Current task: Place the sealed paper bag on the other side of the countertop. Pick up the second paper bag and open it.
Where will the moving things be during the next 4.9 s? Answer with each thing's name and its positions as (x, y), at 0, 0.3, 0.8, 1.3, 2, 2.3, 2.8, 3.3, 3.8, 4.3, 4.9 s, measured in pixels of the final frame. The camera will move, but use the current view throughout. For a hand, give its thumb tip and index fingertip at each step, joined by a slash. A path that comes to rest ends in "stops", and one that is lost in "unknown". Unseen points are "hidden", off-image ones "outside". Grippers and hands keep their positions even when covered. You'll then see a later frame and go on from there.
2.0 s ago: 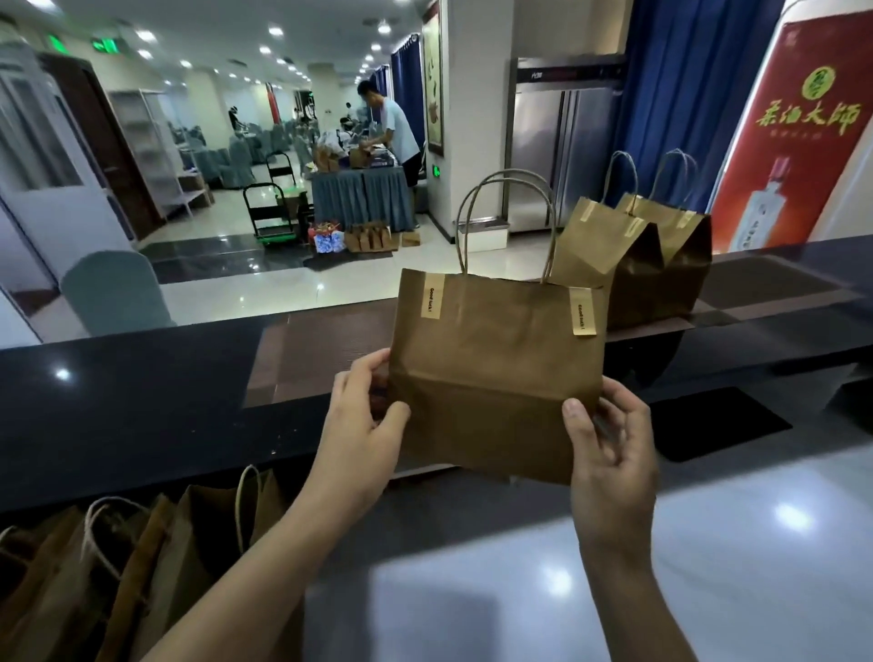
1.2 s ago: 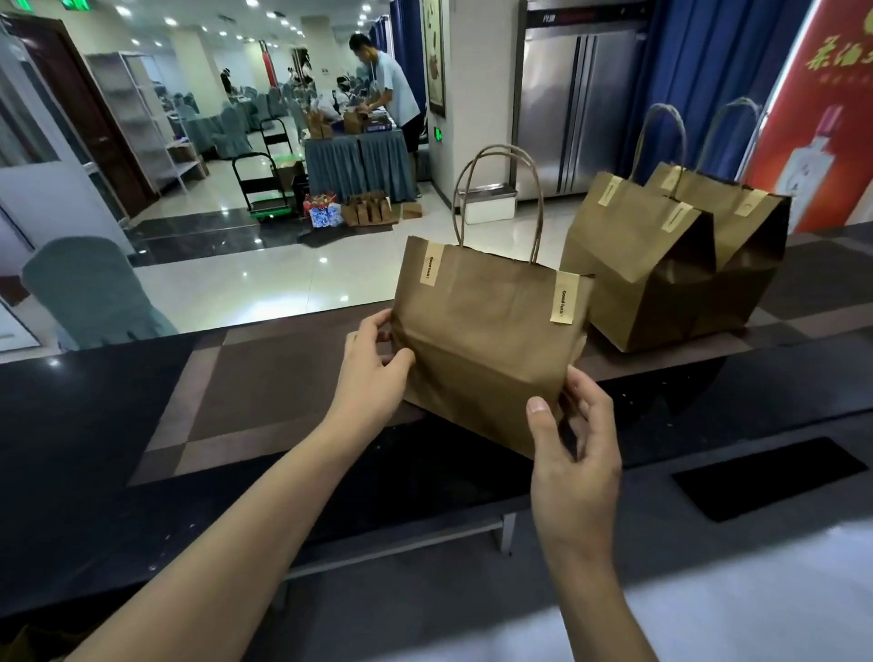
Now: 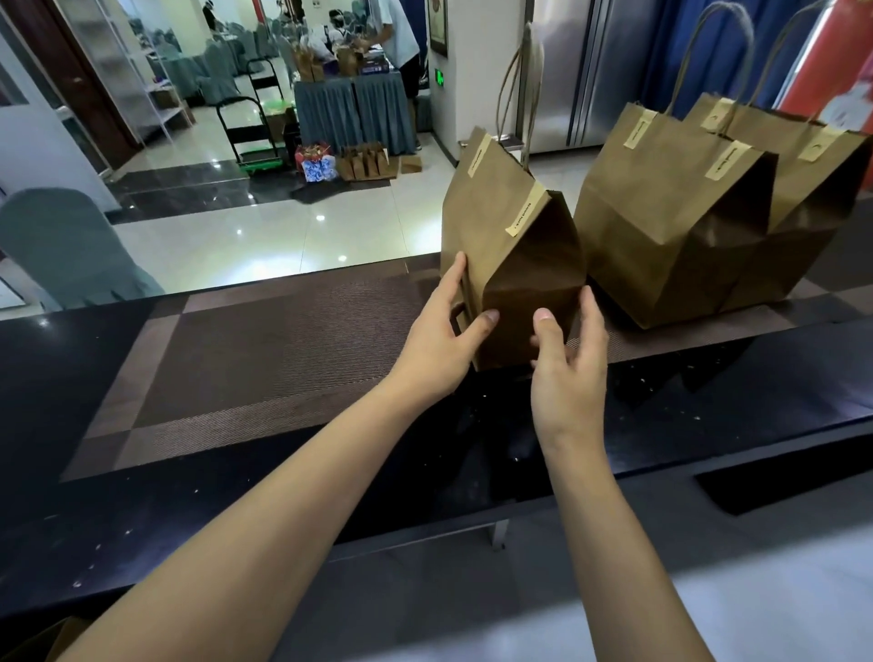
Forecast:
open brown paper bag: (48, 643) (48, 643) (48, 643) (48, 643) (48, 643) (48, 643) (48, 643) outside outside outside outside
left hand: (497, 312)/(462, 251) (489, 307)/(459, 252) (482, 305)/(451, 252) (475, 324)/(434, 262) (277, 435)/(233, 359) (53, 577)/outside outside outside outside outside outside
right hand: (546, 311)/(588, 284) (544, 306)/(579, 283) (540, 303)/(572, 283) (536, 321)/(568, 296) (352, 375)/(382, 337) (148, 453)/(193, 399) outside outside outside outside outside

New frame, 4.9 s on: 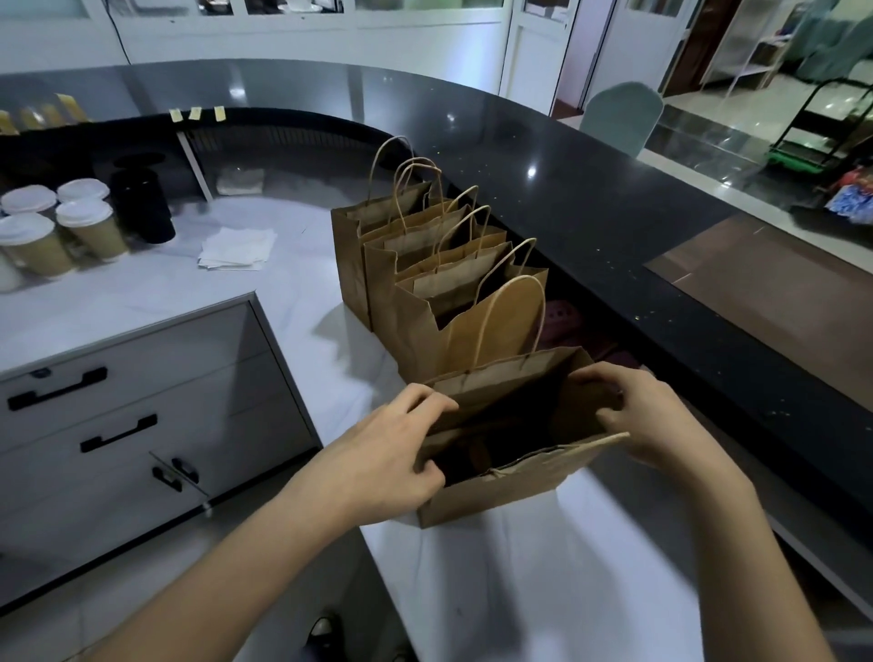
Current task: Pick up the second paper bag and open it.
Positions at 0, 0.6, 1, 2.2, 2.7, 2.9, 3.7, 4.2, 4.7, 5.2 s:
open brown paper bag: (505, 437) (428, 451) (335, 430) outside outside outside outside outside outside outside
left hand: (438, 459)/(461, 399) (317, 469)/(340, 376) (202, 468)/(216, 372) outside outside outside outside outside outside outside
right hand: (606, 413)/(568, 374) (528, 428)/(490, 371) (424, 401)/(380, 343) (60, 329)/(9, 279) outside outside outside outside outside outside

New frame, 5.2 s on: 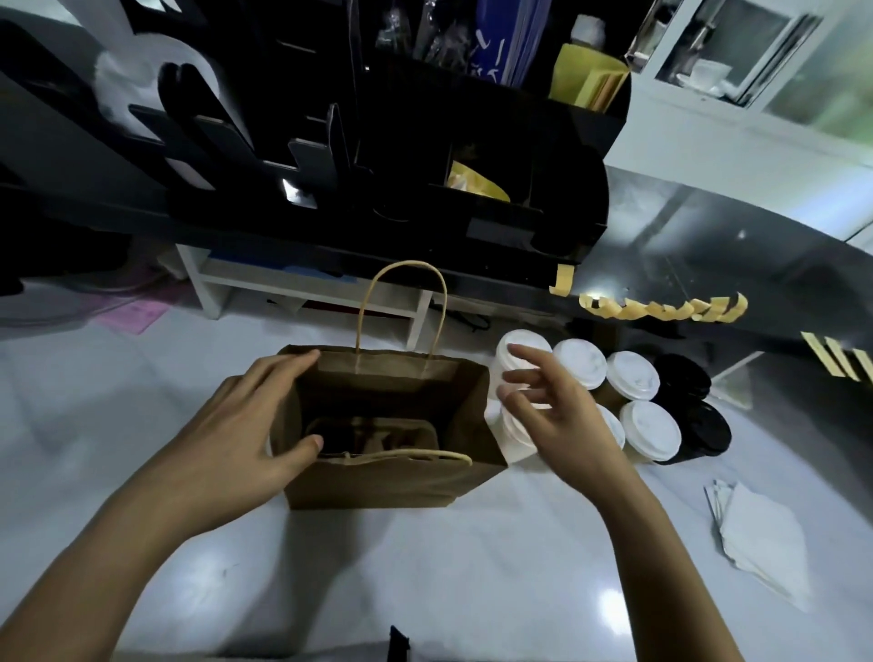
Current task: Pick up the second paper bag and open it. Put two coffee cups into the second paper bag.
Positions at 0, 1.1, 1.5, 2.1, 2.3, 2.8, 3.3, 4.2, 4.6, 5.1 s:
open brown paper bag: (389, 430) (392, 418) (393, 419) (383, 430) (381, 429) (381, 426) (380, 420) (392, 423) (411, 415) (417, 413)
white lidded coffee cup: (516, 434) (541, 366) (544, 318) (384, 396) (378, 404) (344, 422) (337, 429) (359, 420) stops
left hand: (322, 433)/(316, 341) (342, 437)/(338, 337) (342, 438)/(336, 337) (339, 447)/(340, 337) (338, 449)/(339, 338) (335, 449)/(341, 335) (339, 447)/(341, 335) (344, 438)/(347, 337) (355, 430)/(362, 337) (351, 433)/(360, 340)
right hand: (504, 392)/(514, 351) (525, 389)/(559, 326) (549, 345)/(587, 265) (393, 433)/(397, 332) (380, 444)/(363, 346) (345, 451)/(324, 385) (346, 447)/(320, 387) (390, 379)/(378, 362) (500, 346)/(491, 341) (520, 358)/(532, 336)

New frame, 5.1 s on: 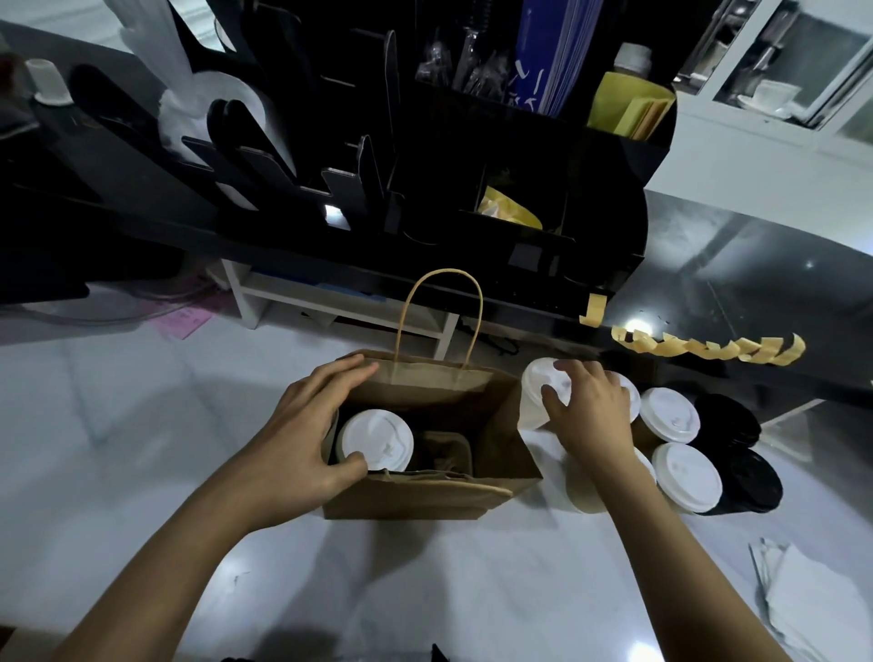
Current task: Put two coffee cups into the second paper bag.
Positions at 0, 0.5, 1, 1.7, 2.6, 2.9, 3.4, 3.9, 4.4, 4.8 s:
white lidded coffee cup: (543, 389) (536, 388) (550, 371) (497, 399) (444, 428) (444, 436) (441, 443) (439, 446) (460, 442) (460, 442)
left hand: (363, 454)/(379, 362) (363, 455)/(379, 362) (364, 455)/(380, 360) (366, 457)/(377, 353) (366, 462)/(382, 353) (369, 460)/(382, 352) (368, 458)/(383, 354) (366, 458)/(381, 353) (376, 444)/(397, 347) (378, 405)/(395, 328)
right hand: (545, 388)/(560, 365) (522, 400)/(553, 362) (528, 389)/(578, 344) (490, 430)/(521, 347) (449, 456)/(432, 371) (453, 458)/(437, 388) (463, 447)/(449, 400) (462, 443)/(447, 403) (457, 429)/(452, 399) (492, 382)/(488, 367)

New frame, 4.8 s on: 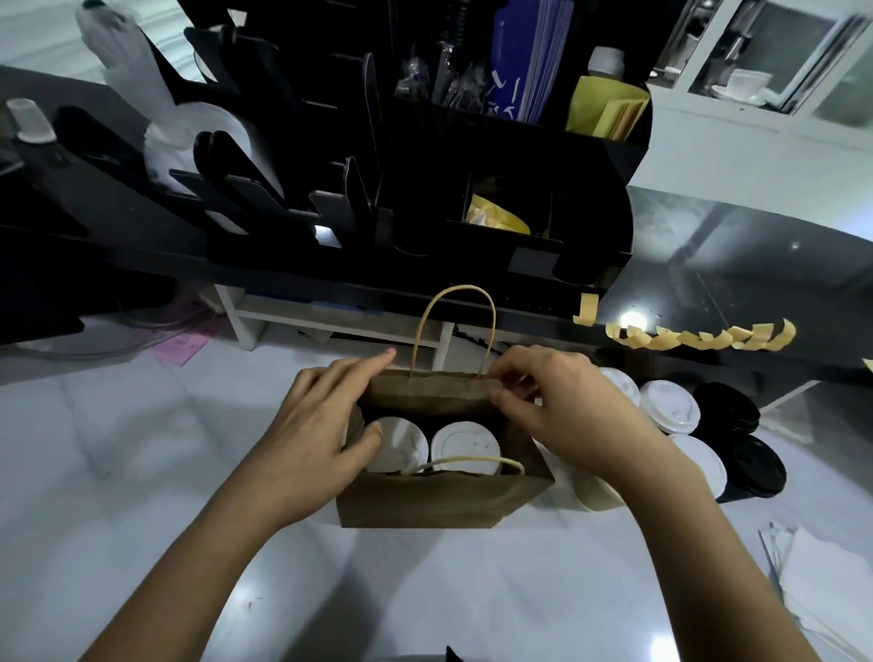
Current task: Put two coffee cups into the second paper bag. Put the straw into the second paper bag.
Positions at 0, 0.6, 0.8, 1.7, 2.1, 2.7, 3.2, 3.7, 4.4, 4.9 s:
wrapped dark straws: hidden hidden hidden (475, 78) (465, 81) (481, 50) (497, 21) outside (513, 127) (516, 211)
left hand: (380, 421)/(392, 343) (435, 288)/(460, 206) (458, 229)/(484, 150) (480, 149)/(477, 62) (475, 151)/(476, 71) (477, 143)/(478, 57) (485, 137)/(493, 46) (516, 98)/outside (504, 165)/(511, 133) (486, 267)/(503, 246)
right hand: (492, 389)/(487, 374) (535, 249)/(526, 228) (540, 193)/(534, 175) (480, 84)/(482, 58) (471, 82)/(475, 76) (502, 23)/(493, 5) outside outside (584, 54)/(574, 39) (562, 193)/(558, 153)

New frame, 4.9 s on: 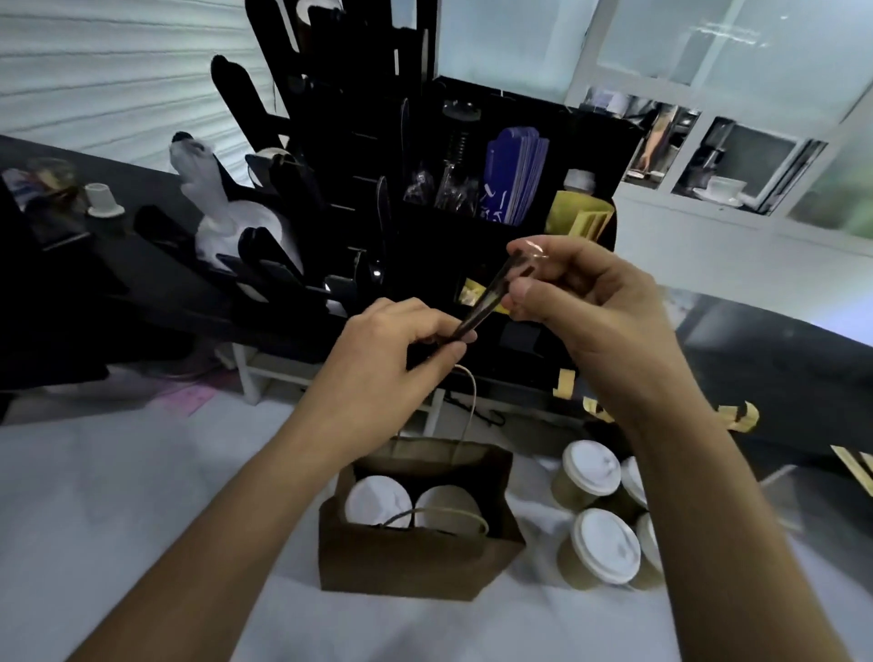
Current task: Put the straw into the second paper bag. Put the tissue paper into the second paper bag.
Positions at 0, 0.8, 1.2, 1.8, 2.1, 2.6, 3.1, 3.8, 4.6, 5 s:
open brown paper bag: (416, 519) (416, 519) (416, 521) (411, 511) (411, 510) (414, 510) (429, 515) (443, 527) stops
wrapped dark straws: (484, 304) (460, 390) (445, 436) (400, 451) (402, 451) hidden hidden hidden hidden hidden
left hand: (460, 346)/(475, 330) (444, 424)/(457, 393) (384, 474)/(378, 456) (387, 523)/(374, 409) (390, 520)/(373, 399) (392, 519)/(384, 404) (401, 486)/(404, 412) (484, 473)/(502, 448) (805, 622)/(801, 592) outside
right hand: (518, 294)/(515, 265) (468, 402)/(465, 389) (451, 438)/(449, 426) (422, 459)/(407, 446) (413, 466)/(403, 439) (426, 464)/(413, 439) (470, 457)/(463, 444) (565, 488)/(560, 480) (862, 641)/(857, 637) outside

